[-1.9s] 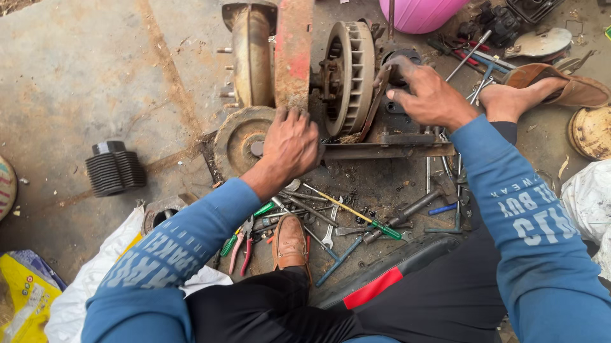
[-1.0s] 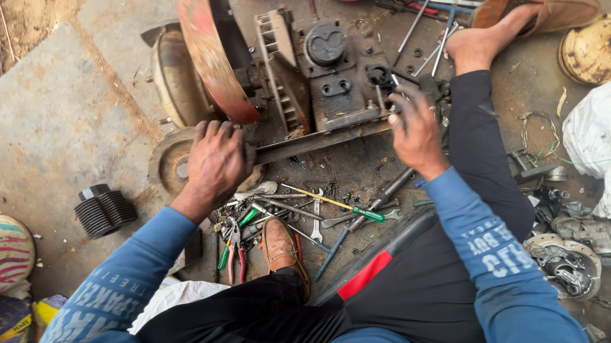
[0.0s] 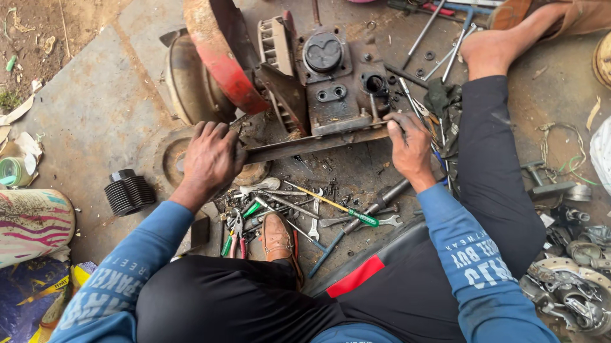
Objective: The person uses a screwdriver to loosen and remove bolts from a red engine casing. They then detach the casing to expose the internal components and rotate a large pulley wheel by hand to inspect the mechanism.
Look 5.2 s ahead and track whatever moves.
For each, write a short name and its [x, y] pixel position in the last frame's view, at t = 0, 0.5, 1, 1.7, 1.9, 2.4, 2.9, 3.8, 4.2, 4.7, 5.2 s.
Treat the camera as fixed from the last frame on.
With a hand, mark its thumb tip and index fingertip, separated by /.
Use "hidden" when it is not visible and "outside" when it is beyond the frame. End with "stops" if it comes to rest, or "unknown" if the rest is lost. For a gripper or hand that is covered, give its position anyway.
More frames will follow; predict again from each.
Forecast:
engine assembly with red casing on a wheeled metal frame: [284, 100] [289, 102] [265, 97] [266, 101] [265, 99] [264, 98] [266, 98] [271, 101] [277, 99] stops
left hand: [243, 150]/[231, 144] [201, 127]/[171, 98] [177, 141]/[172, 134] [177, 144]/[169, 135] [174, 143]/[167, 134] [173, 144]/[165, 136] [171, 141]/[165, 133] [167, 136]/[157, 127] [167, 132]/[154, 123] stops
right hand: [392, 121]/[388, 116] [397, 137]/[395, 131] [392, 127]/[390, 122] [396, 122]/[392, 118] [397, 123]/[392, 119] [394, 127]/[392, 119] [394, 149]/[392, 120] [384, 161]/[382, 134] [385, 110]/[385, 85] [398, 144]/[401, 125] [392, 162]/[398, 147]

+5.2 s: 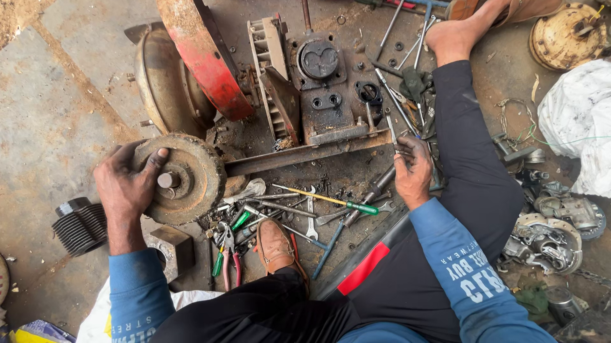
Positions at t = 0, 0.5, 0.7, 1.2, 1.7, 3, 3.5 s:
left hand: [165, 152]/[144, 143] [165, 152]/[144, 147] [165, 153]/[145, 147] [167, 152]/[147, 143] [167, 152]/[147, 143] [160, 146]/[142, 140] [177, 162]/[136, 146]
right hand: [397, 155]/[401, 140] [394, 158]/[397, 144] [394, 159]/[397, 145] [393, 160]/[395, 146] [391, 161]/[395, 148] [391, 131]/[386, 121] [390, 132]/[387, 125]

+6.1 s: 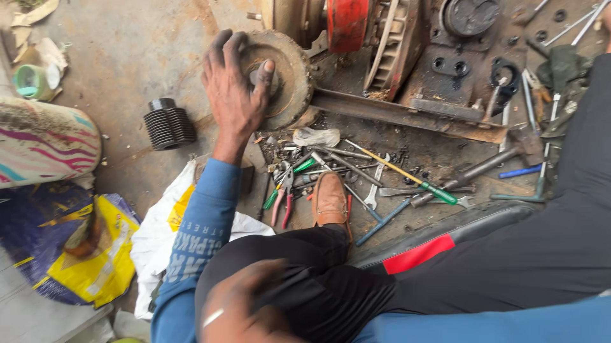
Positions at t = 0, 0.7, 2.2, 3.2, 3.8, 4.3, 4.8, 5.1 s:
engine assembly with red casing on a wheeled metal frame: [390, 57] [402, 64] [392, 56] [395, 46] stops
left hand: [273, 62]/[241, 34] [254, 53]/[235, 35] [263, 30]/[261, 27] [256, 23]/[249, 19] [267, 36]/[250, 20] [238, 19]/[224, 12] [248, 22]/[235, 16] [257, 24]/[235, 17]
right hand: [537, 97]/[529, 66] [514, 150]/[504, 128] [508, 132]/[499, 139] [509, 125]/[496, 136] stops

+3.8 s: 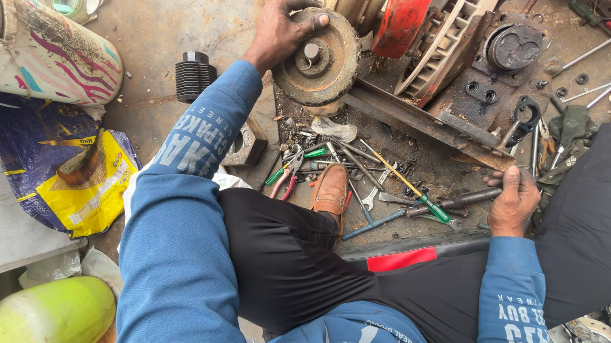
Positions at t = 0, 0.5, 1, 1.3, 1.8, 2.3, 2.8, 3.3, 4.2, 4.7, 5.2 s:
left hand: [327, 24]/[315, 7] [307, 1]/outside [315, 7]/[302, 0] [321, 12]/[302, 1] stops
right hand: [514, 167]/[499, 176] [516, 166]/[499, 176] [514, 167]/[499, 175] [514, 166]/[499, 174] [515, 166]/[500, 174] [514, 166]/[500, 174] [514, 167]/[499, 174] [512, 169]/[495, 179] [528, 171]/[508, 176] stops

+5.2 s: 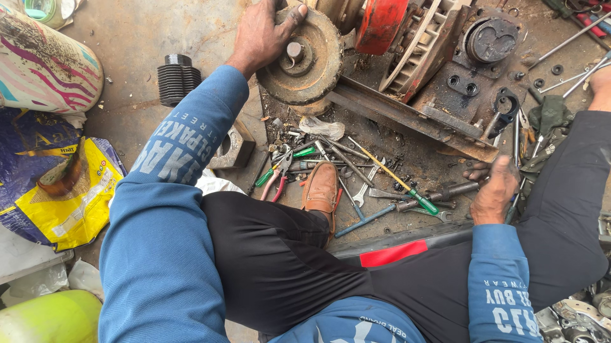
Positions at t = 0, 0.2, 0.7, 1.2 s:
right hand: [507, 159]/[491, 162] [511, 159]/[496, 158] [512, 164]/[487, 166] [502, 166]/[480, 170]

